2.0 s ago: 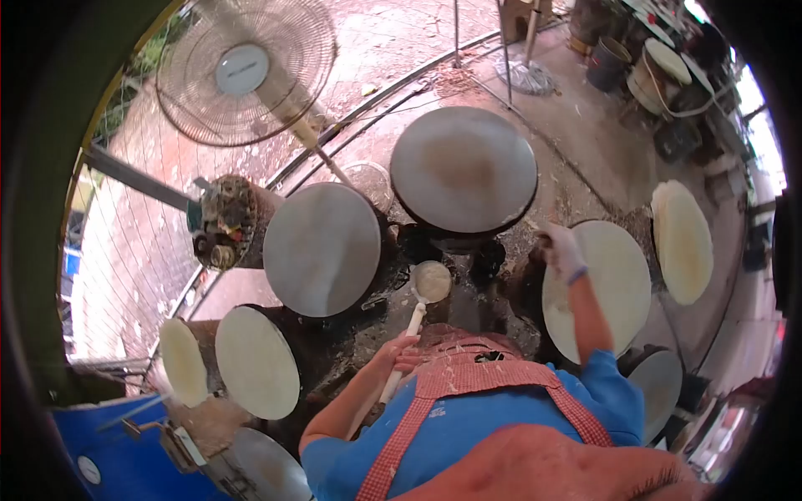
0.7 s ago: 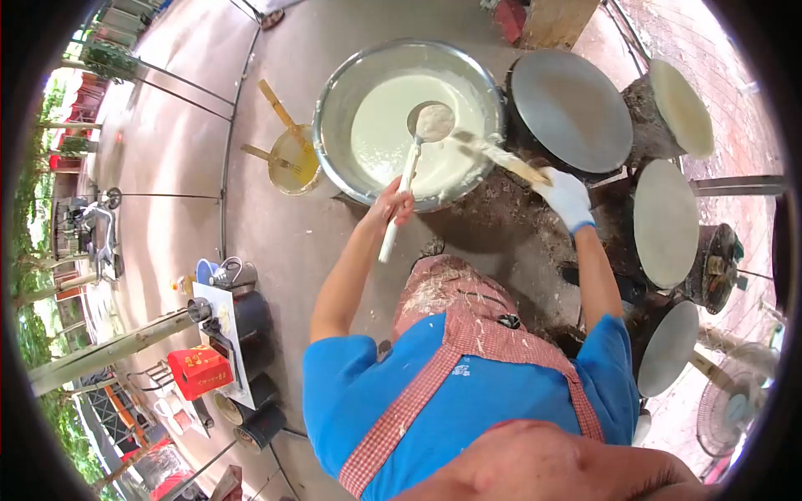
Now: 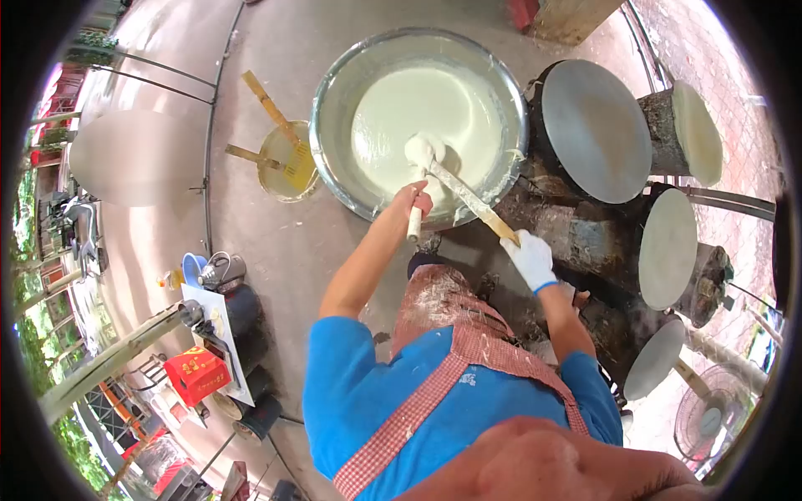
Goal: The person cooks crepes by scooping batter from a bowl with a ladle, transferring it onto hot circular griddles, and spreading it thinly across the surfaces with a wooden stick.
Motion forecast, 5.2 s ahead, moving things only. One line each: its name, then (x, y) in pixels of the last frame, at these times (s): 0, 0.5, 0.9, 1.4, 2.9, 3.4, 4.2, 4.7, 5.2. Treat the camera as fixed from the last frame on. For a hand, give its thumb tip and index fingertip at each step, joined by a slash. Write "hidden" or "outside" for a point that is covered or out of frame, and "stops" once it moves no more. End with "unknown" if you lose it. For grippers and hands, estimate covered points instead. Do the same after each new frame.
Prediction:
metal ladle with pale handle: (420, 177) outside (542, 211) (631, 366) (650, 309) (651, 328) (628, 337) (616, 326) (614, 335)
long wooden spreading stick: (474, 202) (620, 70) (581, 255) (589, 398) (658, 388) (657, 384) (663, 373) (654, 370) (643, 372)
left hand: (422, 183)/(417, 192) (353, 195)/(327, 94) (506, 239)/(486, 263) (629, 362)/(627, 369) (634, 310)/(648, 303) (635, 343)/(644, 322) (614, 356)/(617, 342) (604, 348)/(607, 325) (603, 358)/(605, 335)
right hand: (504, 242)/(518, 242) (635, 232)/(647, 209) (585, 334)/(585, 323) (557, 434)/(553, 433) (641, 397)/(638, 396) (637, 398)/(637, 393) (642, 403)/(640, 396) (637, 406)/(636, 399) (635, 409)/(635, 401)

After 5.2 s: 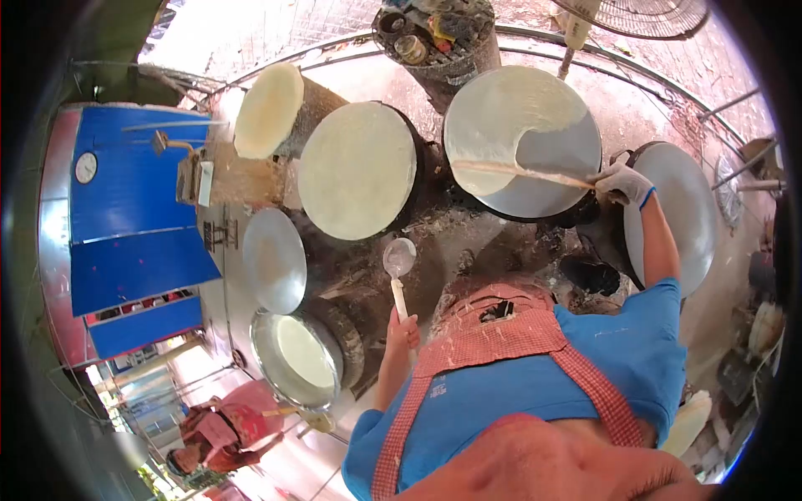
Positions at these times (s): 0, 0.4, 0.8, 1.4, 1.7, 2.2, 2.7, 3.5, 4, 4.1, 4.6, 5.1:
metal ladle with pale handle: (399, 293) (386, 302) (371, 302) (357, 325) (373, 321) (392, 307) (408, 303) (388, 293) (442, 207) (461, 202) (421, 261) (333, 370)
long wooden spreading stick: (526, 173) (556, 203) (498, 234) (544, 227) (520, 237) (583, 203) (591, 129) (594, 182) (594, 220) (581, 214) (477, 220) (356, 272)
left hand: (416, 316)/(403, 300) (399, 327)/(389, 310) (378, 328)/(374, 307) (360, 346)/(357, 349) (373, 338)/(375, 334) (393, 323)/(387, 332) (405, 321)/(399, 331) (386, 305)/(383, 313) (460, 225)/(453, 226) (477, 216)/(471, 216) (418, 272)/(428, 269) (341, 375)/(344, 379)
right hand: (599, 180)/(589, 175) (627, 240)/(620, 230) (510, 282)/(514, 273) (538, 274)/(546, 266) (527, 274)/(531, 270) (580, 243)/(582, 237) (598, 185)/(595, 181) (590, 213)/(593, 208) (585, 255)/(591, 247) (580, 260)/(590, 249) (511, 295)/(523, 282) (413, 299)/(417, 292)

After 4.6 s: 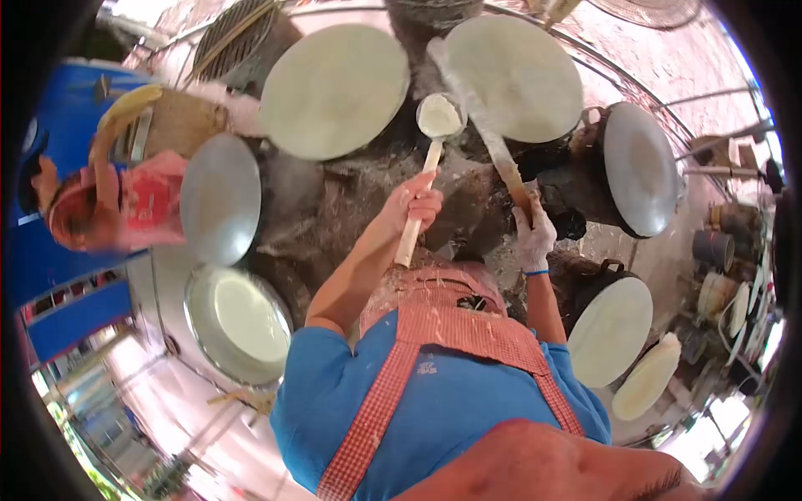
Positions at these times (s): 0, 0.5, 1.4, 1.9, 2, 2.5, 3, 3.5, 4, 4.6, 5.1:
metal ladle with pale handle: (431, 160) (302, 320) (274, 344) (175, 441) (158, 464) (180, 372) (518, 218) (662, 171) (680, 117) (533, 76) (545, 103)
long wooden spreading stick: (484, 129) (331, 192) (268, 327) (171, 374) (141, 381) (231, 314) (547, 270) (662, 231) (672, 218) (667, 208) (667, 183)
left hand: (427, 173)/(438, 171) (312, 327)/(316, 331) (278, 341)/(282, 344) (182, 444)/(181, 438) (172, 461)/(168, 457) (201, 387)/(198, 380) (504, 217)/(519, 224) (655, 181)/(659, 173) (661, 130)/(680, 117) (529, 90)/(525, 70) (541, 123)/(537, 115)
right hand: (518, 209)/(532, 194) (404, 220)/(406, 214) (278, 323)/(282, 310) (202, 363)/(195, 350) (178, 370)/(173, 353) (300, 332)/(311, 320) (557, 332)/(557, 333) (640, 265)/(646, 262) (652, 234)/(652, 234) (655, 226)/(654, 224) (659, 221)/(656, 219)

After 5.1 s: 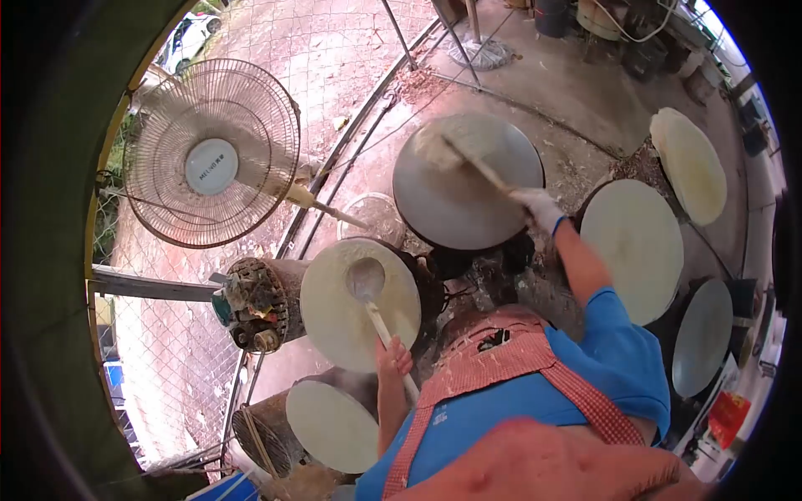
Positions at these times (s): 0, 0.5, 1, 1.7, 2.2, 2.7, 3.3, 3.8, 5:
metal ladle with pale handle: (378, 323) (392, 336) (398, 350) (400, 375) (381, 382) (380, 401) (398, 394) (407, 369) (395, 376)
long wooden spreading stick: (479, 165) (469, 183) (467, 187) (442, 200) (495, 270) (468, 277) (539, 224) (522, 242) (543, 164)
left hand: (395, 337)/(389, 331) (408, 347)/(403, 343) (415, 358)/(410, 358) (413, 385)/(408, 380) (395, 394)/(389, 388) (389, 422)/(387, 397) (404, 412)/(402, 393) (411, 383)/(412, 369) (398, 389)/(398, 373)
right hand: (521, 192)/(518, 192) (523, 195)/(517, 197) (529, 181)/(523, 184) (510, 179)/(501, 180) (516, 303)/(516, 291) (491, 300)/(495, 291) (544, 250)/(547, 248) (536, 275)/(539, 267) (550, 201)/(550, 199)

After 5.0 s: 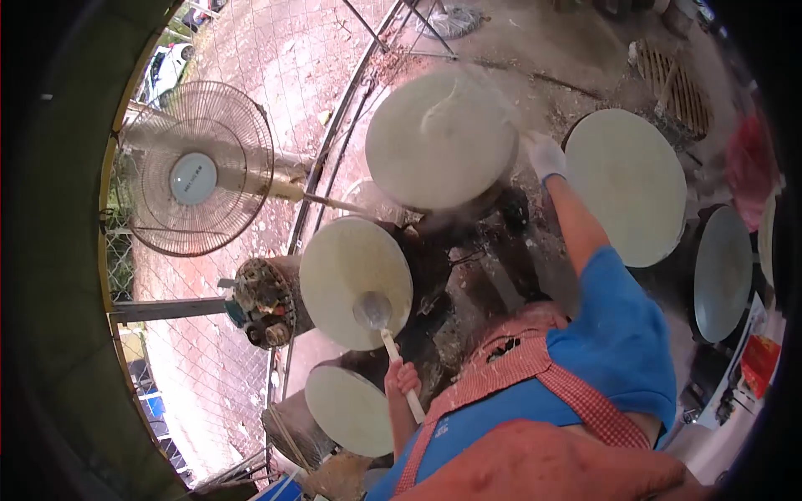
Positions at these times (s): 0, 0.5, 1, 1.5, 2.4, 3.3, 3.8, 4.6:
metal ladle with pale handle: (391, 347) (390, 236) (406, 258) (471, 313) (554, 360) (484, 370) (513, 340) (560, 310)
long wooden spreading stick: (504, 106) (476, 149) (462, 200) (543, 246) (659, 317) (584, 235) (668, 40) hidden
large thin round crepe: (625, 187) (625, 187) (625, 187) (625, 187) (625, 187) (622, 180) (642, 104) (669, 83)
left hand: (396, 360)/(394, 344) (394, 241)/(391, 257) (420, 264)/(424, 271) (468, 322)/(481, 313) (546, 368)/(561, 362) (478, 376)/(493, 369) (507, 345)/(520, 334) (555, 322)/(569, 307)
right hand: (519, 142)/(521, 141) (538, 182)/(540, 176) (530, 253)/(531, 245) (586, 305)/(593, 289) (675, 369)/(681, 358) (651, 245)/(655, 235) (696, 82)/(693, 79) (702, 137)/(704, 141)

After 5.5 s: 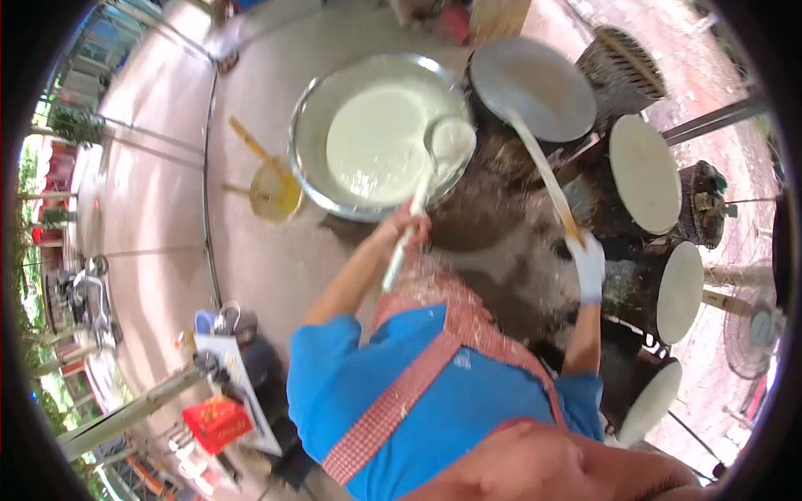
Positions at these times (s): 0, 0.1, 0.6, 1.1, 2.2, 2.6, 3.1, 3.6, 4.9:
metal ladle with pale handle: (420, 194) (390, 173) (372, 187) (342, 93) (503, 136) (550, 69) (525, 26) (454, 116) (450, 188)
long wooden spreading stick: (545, 173) (488, 157) (421, 159) (432, 104) (554, 192) (598, 111) (581, 96) (560, 79) (574, 91)
left hand: (423, 219)/(423, 194) (391, 196)/(393, 180) (379, 195)/(375, 193) (352, 97)/(345, 104) (492, 132)/(508, 134) (557, 82)/(550, 72) (522, 53)/(522, 29) (448, 148)/(445, 123) (469, 209)/(445, 186)
right hand: (571, 240)/(576, 230) (521, 187)/(530, 182) (455, 177)/(470, 174) (486, 150)/(493, 140) (584, 251)/(585, 253) (613, 174)/(620, 163) (591, 138)/(595, 137) (563, 120)/(560, 119) (592, 108)/(586, 108)

